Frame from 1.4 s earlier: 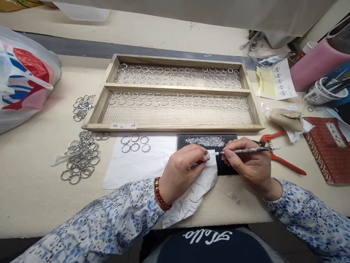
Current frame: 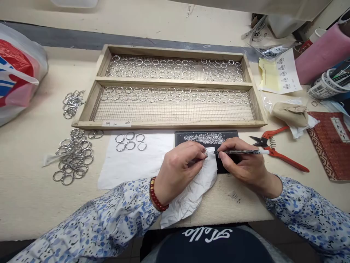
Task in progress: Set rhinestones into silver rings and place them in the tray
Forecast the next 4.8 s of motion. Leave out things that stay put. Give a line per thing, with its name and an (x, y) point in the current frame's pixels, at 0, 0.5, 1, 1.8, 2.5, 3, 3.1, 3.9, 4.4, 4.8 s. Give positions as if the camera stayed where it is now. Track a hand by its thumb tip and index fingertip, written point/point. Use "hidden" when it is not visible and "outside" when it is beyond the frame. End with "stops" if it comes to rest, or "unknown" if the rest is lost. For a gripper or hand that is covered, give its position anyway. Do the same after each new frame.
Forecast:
patterned rhinestone picker pencil: (241, 152) (241, 152) (248, 151) (252, 155) stops

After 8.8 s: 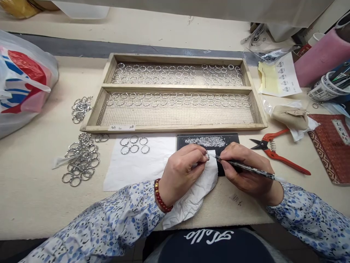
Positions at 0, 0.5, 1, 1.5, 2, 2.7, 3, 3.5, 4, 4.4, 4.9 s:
patterned rhinestone picker pencil: (247, 167) (247, 168) (247, 167) (247, 167) (247, 167) (242, 149) (241, 148) (250, 151) (245, 150) stops
right hand: (222, 163)/(220, 162) (222, 163)/(220, 163) (223, 163)/(221, 163) (223, 164)/(220, 164) (224, 163)/(221, 163) (226, 147)/(224, 149) (225, 147)/(223, 148) (229, 152)/(227, 152) (226, 154)/(224, 155) stops

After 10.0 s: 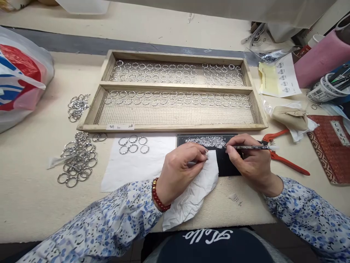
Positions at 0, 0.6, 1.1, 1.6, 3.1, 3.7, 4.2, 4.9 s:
left hand: (203, 159)/(205, 165) (205, 160)/(207, 166) (204, 159)/(205, 164) (203, 159)/(205, 164) (205, 159)/(206, 164) (204, 159)/(206, 162) (206, 158)/(206, 159) (207, 158)/(207, 157)

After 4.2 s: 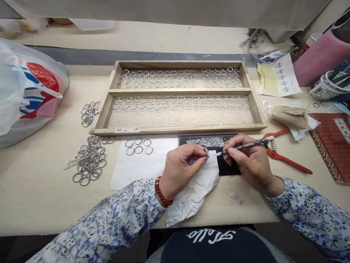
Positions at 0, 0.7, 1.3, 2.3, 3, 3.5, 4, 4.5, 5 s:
patterned rhinestone picker pencil: (244, 145) (244, 146) (244, 145) (236, 160) (240, 163) (244, 159) (241, 178) (259, 160) (249, 161)
silver ring: (206, 152) (207, 152) (207, 152) (214, 156) (215, 157) (219, 154) (213, 165) (208, 157) (206, 157)
left hand: (206, 158)/(207, 158) (208, 157)/(207, 156) (207, 156)/(207, 156) (210, 162)/(214, 164) (208, 161)/(219, 164) (212, 160)/(215, 157) (219, 164)/(213, 160) (211, 157)/(209, 153) (205, 154)/(206, 154)
right hand: (228, 150)/(227, 150) (228, 150)/(227, 150) (228, 150)/(227, 150) (215, 153)/(216, 153) (216, 155)/(216, 157) (221, 151)/(220, 155) (218, 162)/(214, 166) (235, 157)/(224, 148) (227, 160)/(223, 158)

